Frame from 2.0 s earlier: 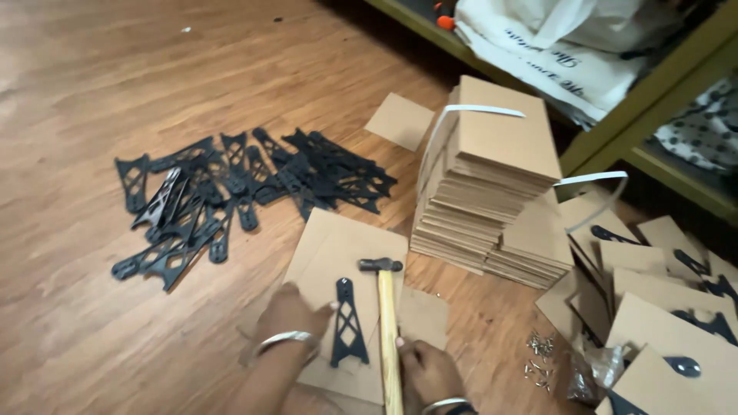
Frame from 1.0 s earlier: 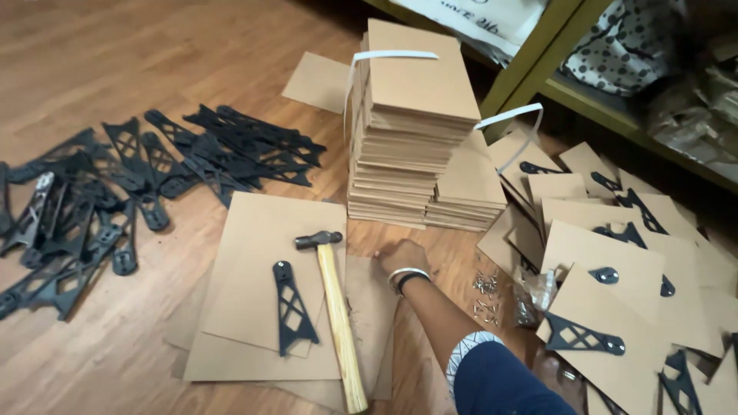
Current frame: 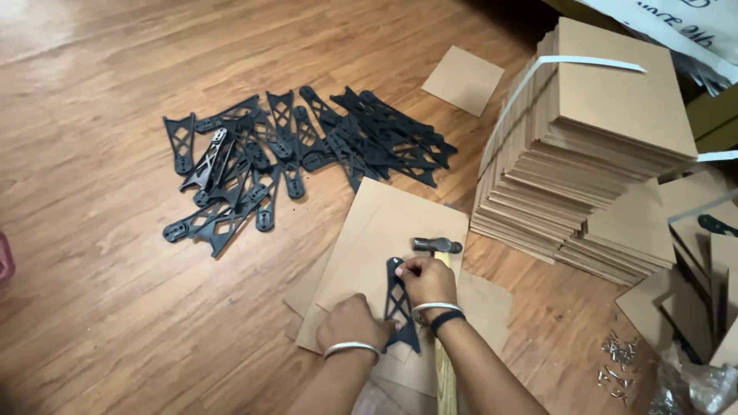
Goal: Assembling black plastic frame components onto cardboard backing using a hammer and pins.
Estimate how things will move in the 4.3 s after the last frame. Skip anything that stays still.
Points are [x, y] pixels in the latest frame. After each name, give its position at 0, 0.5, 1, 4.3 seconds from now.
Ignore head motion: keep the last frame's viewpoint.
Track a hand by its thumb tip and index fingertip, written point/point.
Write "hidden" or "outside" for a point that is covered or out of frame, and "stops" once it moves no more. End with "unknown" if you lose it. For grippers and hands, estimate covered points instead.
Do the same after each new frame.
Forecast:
wooden-handled hammer: [443, 334] [443, 334] [451, 322] [430, 330]
right hand: [398, 269]/[402, 268] [433, 326]/[460, 314] [466, 370]/[479, 332] outside

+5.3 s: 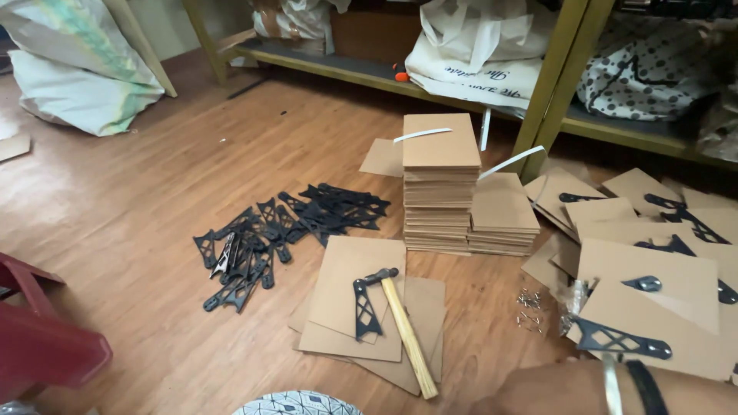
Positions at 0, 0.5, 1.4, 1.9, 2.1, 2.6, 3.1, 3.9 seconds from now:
wooden-handled hammer: [405, 329] [405, 329] [405, 329] [408, 294] [425, 286] [431, 289] [431, 289] [439, 281]
black plastic frame stand: [364, 310] [364, 310] [364, 310] [359, 290] [356, 291] [358, 284] [350, 263] hidden
cardboard backing sheet: [352, 290] [352, 290] [352, 290] [351, 277] [347, 278] [351, 277] [358, 273] [353, 279]
right hand: outside outside [475, 355]/[472, 351] [407, 321]/[420, 306] [418, 315]/[423, 298] [382, 350]/[392, 309] [384, 347]/[392, 309] [446, 320]/[449, 306]

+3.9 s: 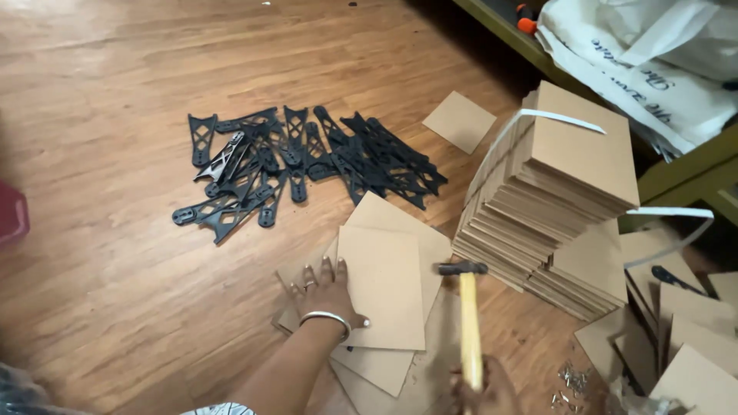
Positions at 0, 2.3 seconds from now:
cardboard backing sheet: [379, 288] [403, 306]
left hand: [368, 328]/[339, 259] [392, 291]/[388, 265]
right hand: [458, 380]/[465, 362] [422, 360]/[428, 348]

